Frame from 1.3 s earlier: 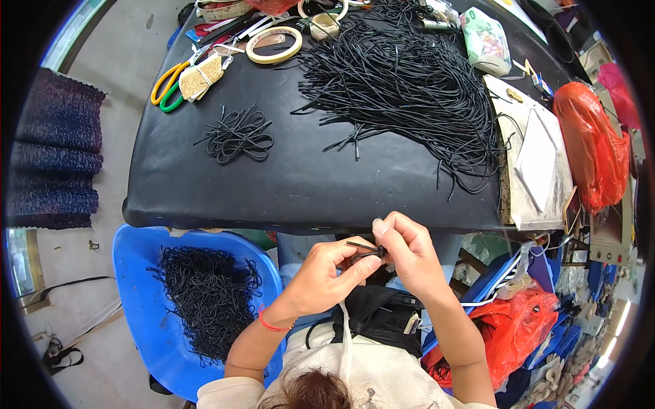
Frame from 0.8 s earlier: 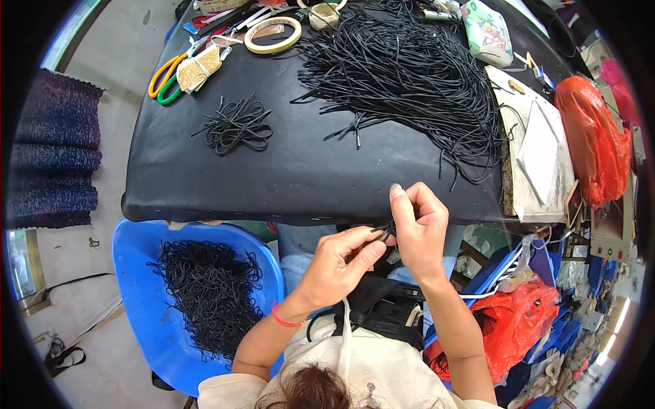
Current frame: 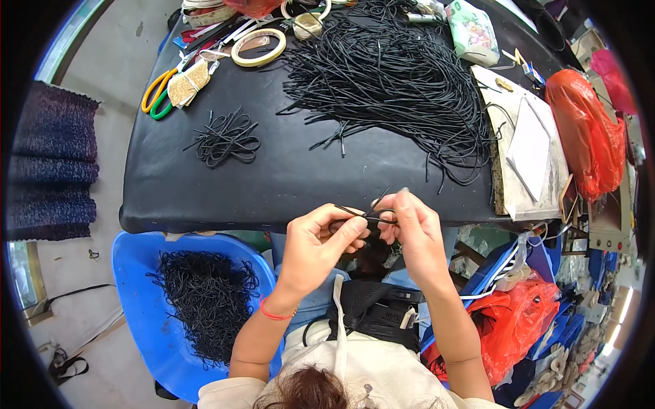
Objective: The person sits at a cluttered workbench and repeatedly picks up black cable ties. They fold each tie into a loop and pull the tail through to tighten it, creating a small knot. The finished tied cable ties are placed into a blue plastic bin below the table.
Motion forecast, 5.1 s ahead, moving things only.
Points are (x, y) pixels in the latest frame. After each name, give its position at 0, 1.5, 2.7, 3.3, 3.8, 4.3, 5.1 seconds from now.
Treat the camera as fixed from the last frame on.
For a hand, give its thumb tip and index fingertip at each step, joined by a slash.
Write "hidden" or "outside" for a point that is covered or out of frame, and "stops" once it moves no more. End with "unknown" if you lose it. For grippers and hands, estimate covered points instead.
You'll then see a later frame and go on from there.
black cord tie: (369, 216) (369, 218) (352, 217) (347, 212) (355, 209) (279, 167) hidden
left hand: (361, 221)/(364, 218) (365, 224)/(368, 225) (368, 231)/(375, 224) (355, 221)/(366, 213) (350, 214)/(351, 203) (280, 170)/(278, 168) (337, 201)/(345, 190)
right hand: (382, 204)/(378, 210) (376, 215)/(377, 222) (368, 203)/(364, 192) (377, 190)/(365, 195) (367, 219)/(362, 209) (367, 180)/(365, 170) (404, 180)/(412, 165)

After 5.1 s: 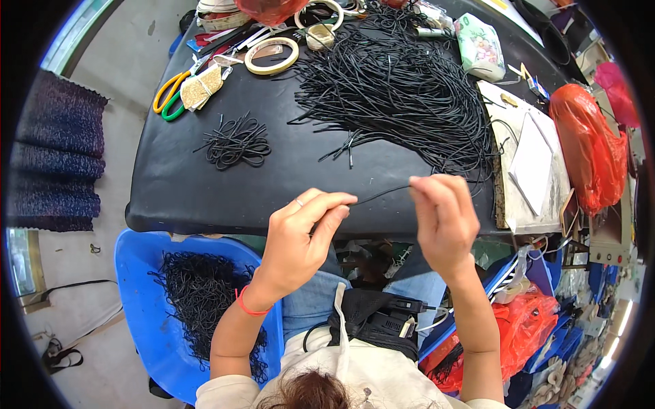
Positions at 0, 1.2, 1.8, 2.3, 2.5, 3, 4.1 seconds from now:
black cord tie: (383, 192) (358, 206) (363, 216) (359, 213) (359, 213) (361, 235) (378, 231)
left hand: (345, 211)/(353, 201) (352, 213)/(362, 210) (353, 225)/(361, 210) (347, 220)/(352, 206) (352, 222)/(350, 206) (363, 249)/(355, 212) (374, 243)/(380, 237)
right hand: (410, 192)/(418, 179) (373, 222)/(370, 206) (378, 220)/(378, 212) (367, 243)/(362, 234) (363, 229)/(367, 228) (367, 210)/(365, 213) (382, 200)/(389, 222)

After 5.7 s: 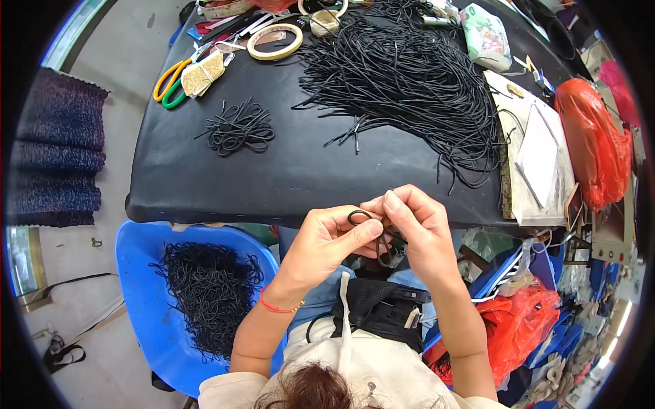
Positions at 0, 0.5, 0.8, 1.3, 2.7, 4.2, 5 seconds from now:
black cord tie: (377, 225) (369, 204) (375, 210) (377, 205) hidden hidden hidden
black cord tie: hidden hidden hidden hidden (341, 175) (354, 199) (364, 215)
left hand: (377, 223)/(387, 223) (358, 205)/(364, 195) (371, 216)/(373, 212) (351, 197)/(367, 199) (337, 184)/(350, 178) (343, 203)/(350, 188) (368, 230)/(356, 199)
right hand: (391, 194)/(376, 207) (420, 181)/(393, 181) (382, 211)/(387, 214) (415, 185)/(383, 197) (368, 188)/(359, 173) (371, 233)/(360, 217) (370, 210)/(374, 206)

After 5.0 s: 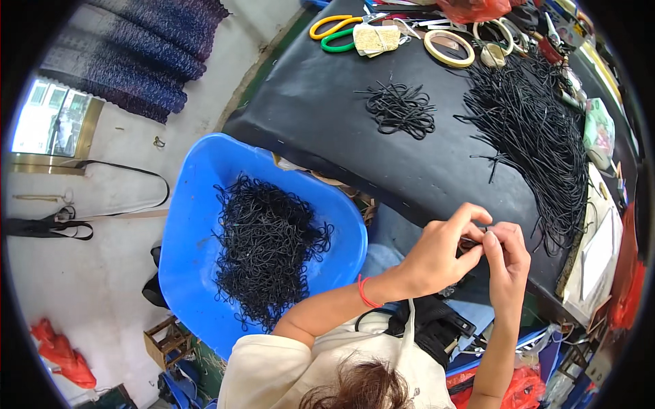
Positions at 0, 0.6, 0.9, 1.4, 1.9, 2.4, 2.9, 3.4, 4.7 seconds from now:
black cord tie: (481, 235) (473, 249) (479, 252) (490, 255) (490, 250) (487, 238) (486, 237) (492, 240) hidden
left hand: (480, 249)/(482, 219) (480, 250)/(476, 245) (478, 259)/(475, 256) (484, 261)/(486, 250) (486, 257)/(485, 260) (484, 242)/(481, 240) (487, 233)/(481, 249) (489, 237)/(487, 245) (474, 225)/(475, 218)
right hand: (488, 233)/(491, 231) (490, 233)/(481, 246) (495, 232)/(488, 248) (500, 229)/(496, 237) (504, 235)/(497, 252) (499, 241)/(492, 240) (492, 252)/(488, 238) (507, 233)/(491, 233) (496, 234)/(499, 217)

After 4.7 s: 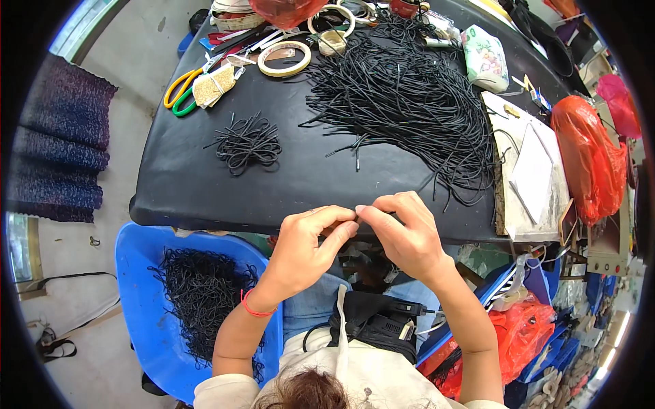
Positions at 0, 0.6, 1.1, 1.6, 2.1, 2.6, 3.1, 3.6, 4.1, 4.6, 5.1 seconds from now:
black cord tie: (357, 216) (346, 196) (350, 206) (367, 218) (354, 216) (346, 215) (355, 238) (360, 236) (364, 239) (367, 239) (370, 245)
left hand: (349, 224)/(351, 216) (344, 207)/(352, 198) (346, 213)/(357, 212) (356, 240)/(365, 228) (345, 222)/(350, 208) (339, 223)/(336, 209) (355, 245)/(347, 216) (350, 244)/(345, 224) (360, 246)/(361, 247) (360, 256)/(368, 248) (364, 257)/(368, 253)
right hand: (381, 220)/(371, 205) (362, 212)/(356, 193) (368, 219)/(366, 205) (385, 209)/(382, 200) (365, 242)/(356, 233) (350, 229)/(360, 227) (360, 221)/(358, 226) (380, 208)/(374, 214) (369, 218)/(368, 230) (371, 218)/(372, 228) (374, 214)/(377, 235)

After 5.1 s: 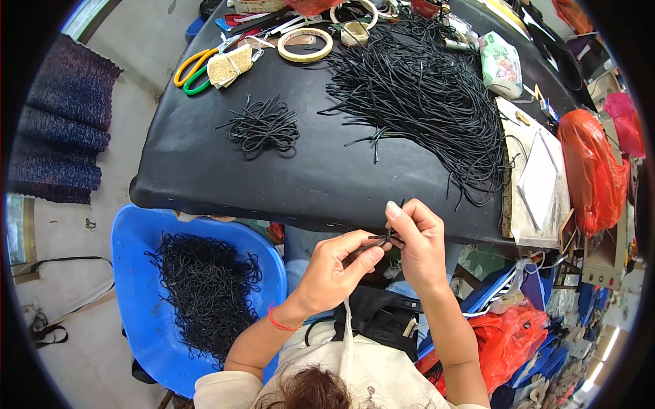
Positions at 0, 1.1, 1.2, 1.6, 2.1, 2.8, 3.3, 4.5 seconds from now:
black cord tie: (387, 238) (378, 220) (372, 217) (389, 235) (376, 214) (389, 220) (393, 232) hidden
left hand: (380, 250)/(382, 246) (375, 216)/(381, 213) (373, 214)/(381, 208) (388, 235)/(398, 237) (374, 219)/(384, 213) (382, 225)/(385, 225) (389, 241)/(395, 230) (313, 153)/(299, 137)
right hand: (393, 207)/(394, 228) (392, 239)/(381, 229) (390, 242)/(382, 231) (402, 216)/(388, 222) (415, 200)/(401, 193) (401, 232)/(393, 225) (402, 216)/(400, 213) (428, 149)/(425, 140)

